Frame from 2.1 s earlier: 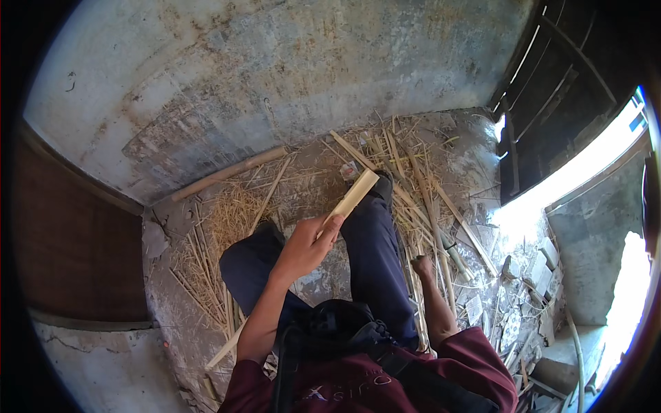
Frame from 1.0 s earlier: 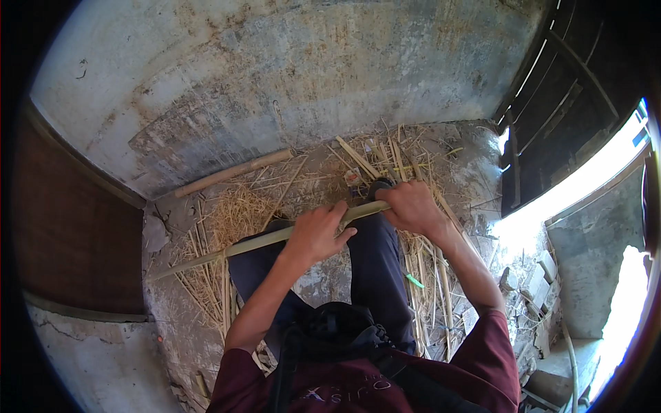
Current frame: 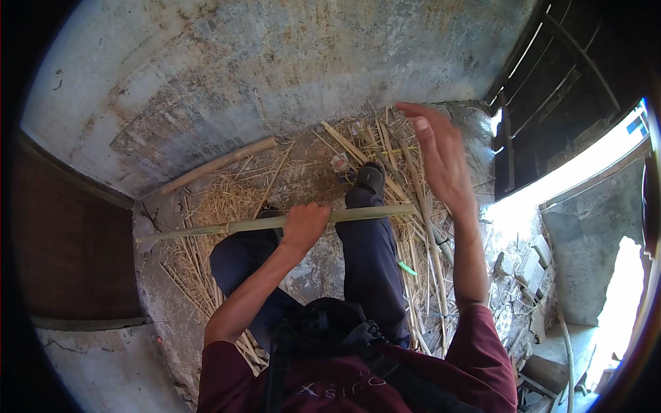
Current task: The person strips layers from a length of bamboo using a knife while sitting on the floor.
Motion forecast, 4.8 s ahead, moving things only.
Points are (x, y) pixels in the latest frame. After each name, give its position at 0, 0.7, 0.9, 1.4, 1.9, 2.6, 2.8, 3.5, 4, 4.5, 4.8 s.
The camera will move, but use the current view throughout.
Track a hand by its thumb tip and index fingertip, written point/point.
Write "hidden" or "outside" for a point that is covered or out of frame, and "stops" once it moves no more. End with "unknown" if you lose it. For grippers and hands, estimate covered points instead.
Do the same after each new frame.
long split bamboo strip: (275, 222) (268, 226) (263, 234) (271, 211) (256, 219) (263, 213) (262, 210) (284, 199) (275, 206) (265, 198) (247, 191)
green-handled knife: (406, 267) (406, 267) (406, 267) (406, 267) (406, 267) (406, 267) (406, 267) (406, 267) (402, 267) (418, 246) (454, 184)
left hand: (319, 216)/(322, 212) (326, 224)/(325, 213) (331, 229)/(325, 223) (307, 224)/(294, 190) (279, 226)/(267, 221) (272, 220)/(262, 217) (270, 217)/(259, 215) (278, 208)/(272, 207) (270, 209)/(265, 203) (257, 201)/(256, 193) (256, 187)/(260, 179)
right hand: (416, 119)/(404, 111) (364, 186)/(369, 188) (362, 214)/(370, 203) (382, 224)/(392, 210) (399, 214)/(394, 206) (394, 203)/(388, 194) (391, 204)/(387, 194) (428, 227)/(430, 223) (403, 272)/(410, 270) (423, 248)/(417, 253) (457, 193)/(446, 195)

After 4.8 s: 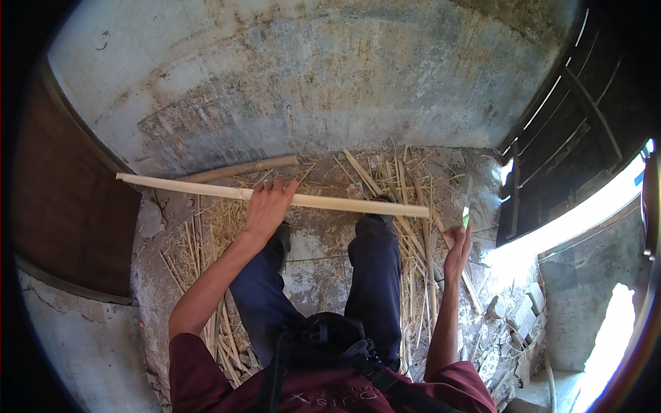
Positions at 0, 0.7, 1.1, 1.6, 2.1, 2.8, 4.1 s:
long split bamboo strip: (274, 197) (256, 131) (268, 76) (290, 66) (430, 99) (426, 199) (417, 168)
green-handled knife: (466, 212) (421, 199) (411, 212) (415, 213) (488, 218) (442, 202) (385, 216)
left hand: (283, 196)/(288, 189) (284, 175)/(298, 151) (321, 167)/(306, 140) (312, 123)/(332, 130) (333, 175)/(333, 179) (358, 243)/(363, 263) (343, 275)/(333, 269)
right hand: (464, 231)/(453, 232) (389, 211)/(406, 215) (381, 205)/(398, 213) (414, 205)/(392, 207) (449, 220)/(451, 215) (415, 215)/(413, 198) (413, 234)/(417, 226)

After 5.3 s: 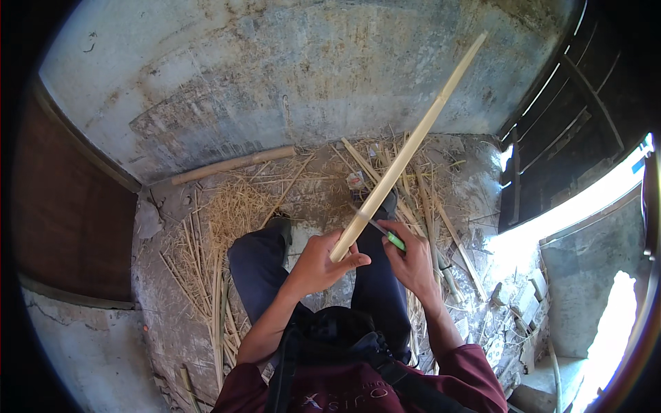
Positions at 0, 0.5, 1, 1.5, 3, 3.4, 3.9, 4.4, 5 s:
long split bamboo strip: (413, 145) (423, 183) (408, 197) (411, 220) (404, 185) (404, 180) stops
green-handled knife: (384, 232) (396, 228) (392, 237) (376, 250) (379, 243) (378, 239) (378, 237) (394, 214) (389, 209)
left hand: (370, 260)/(351, 257) (383, 261)/(369, 261) (374, 256)/(357, 264) (374, 267)/(361, 279) (376, 251)/(369, 263) (373, 249)/(369, 261) (372, 247)/(369, 258) (372, 246)/(369, 260) (369, 251)/(364, 262)
right hand: (388, 241)/(385, 223) (402, 241)/(402, 233) (400, 248)/(398, 242) (386, 262)/(388, 254) (391, 250)/(394, 245) (391, 249)/(394, 241) (395, 244)/(396, 238) (406, 227)/(407, 218) (401, 217)/(401, 210)

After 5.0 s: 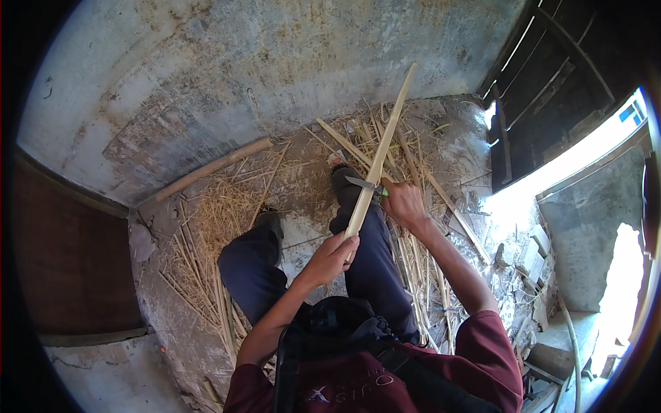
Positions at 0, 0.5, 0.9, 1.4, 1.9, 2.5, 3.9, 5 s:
long split bamboo strip: (381, 156) (393, 155) (397, 151) (402, 133) (393, 144) (394, 140) (385, 136) (383, 139)
green-handled knife: (373, 188) (423, 157) (406, 157) (404, 182) (369, 207) (371, 199) (369, 180) (398, 138)
left hand: (357, 238)/(354, 250) (352, 242)/(350, 254) (343, 255)/(339, 260) (345, 225)/(344, 245) (352, 225)/(355, 239) (357, 215)/(355, 237) (345, 223)/(339, 246) (327, 243)/(320, 265)
right hand: (387, 195)/(385, 187) (416, 164)/(409, 169) (389, 167)/(390, 171) (398, 189)/(394, 188) (379, 218)/(381, 207) (381, 208)/(384, 198) (381, 188)/(384, 179) (407, 151)/(408, 144)

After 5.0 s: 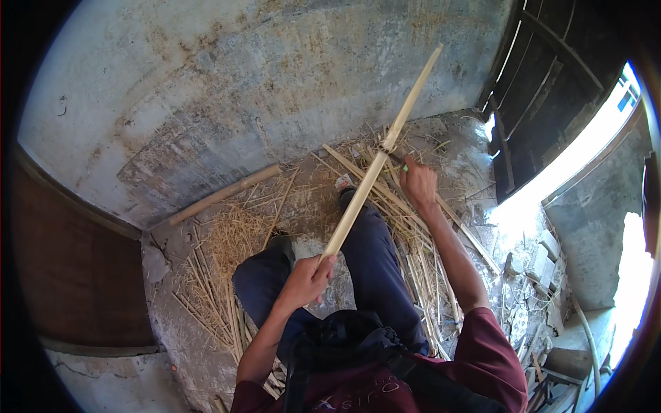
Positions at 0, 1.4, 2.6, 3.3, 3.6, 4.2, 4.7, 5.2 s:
long split bamboo strip: (380, 160) (376, 176) (398, 160) (384, 145) (389, 134) (391, 133) (394, 132) (407, 130)
green-handled knife: (397, 158) (420, 133) (438, 145) (389, 191) (353, 240) (344, 252) stops
left hand: (333, 258)/(328, 279) (309, 277)/(303, 297) (314, 286)/(302, 283) (339, 264)/(334, 271) (354, 262)/(342, 268) (351, 259)/(357, 262) stops
right hand: (406, 170)/(406, 163) (425, 137)/(427, 137) (428, 129)/(420, 135) (392, 204)/(399, 195) (360, 254)/(369, 245) (352, 265)/(360, 259) (351, 266)/(364, 265) (352, 268)/(365, 266)

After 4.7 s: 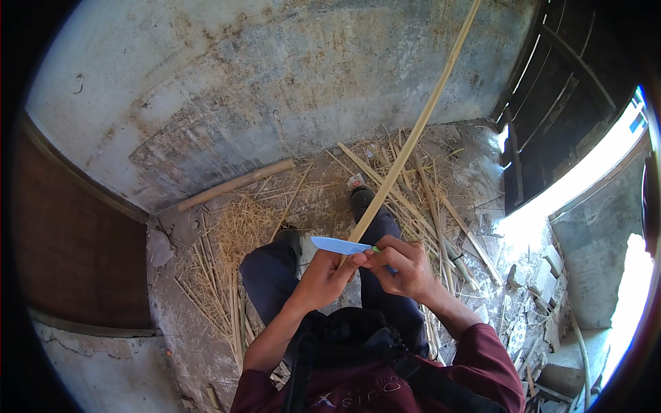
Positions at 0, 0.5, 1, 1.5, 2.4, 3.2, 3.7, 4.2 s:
long split bamboo strip: (415, 134) (428, 133) (415, 133) (415, 130) (425, 123) (401, 152) (392, 159) (409, 156)
green-handled knife: (357, 249) (358, 251) (357, 243) (358, 240) (371, 232) (436, 150) (475, 135) (446, 161)
left hand: (363, 255)/(371, 256) (364, 259)/(369, 256) (367, 252)/(368, 259) (365, 249)/(362, 253) (366, 250)/(354, 254) (339, 267)/(333, 269) (325, 280)/(312, 284) (330, 273)/(312, 277)
right hand: (364, 261)/(377, 261) (365, 263)/(378, 262) (367, 257)/(376, 257) (366, 253)/(375, 252) (379, 241)/(392, 245) (439, 154)/(445, 159) (477, 134)/(478, 139) (436, 159)/(421, 153)

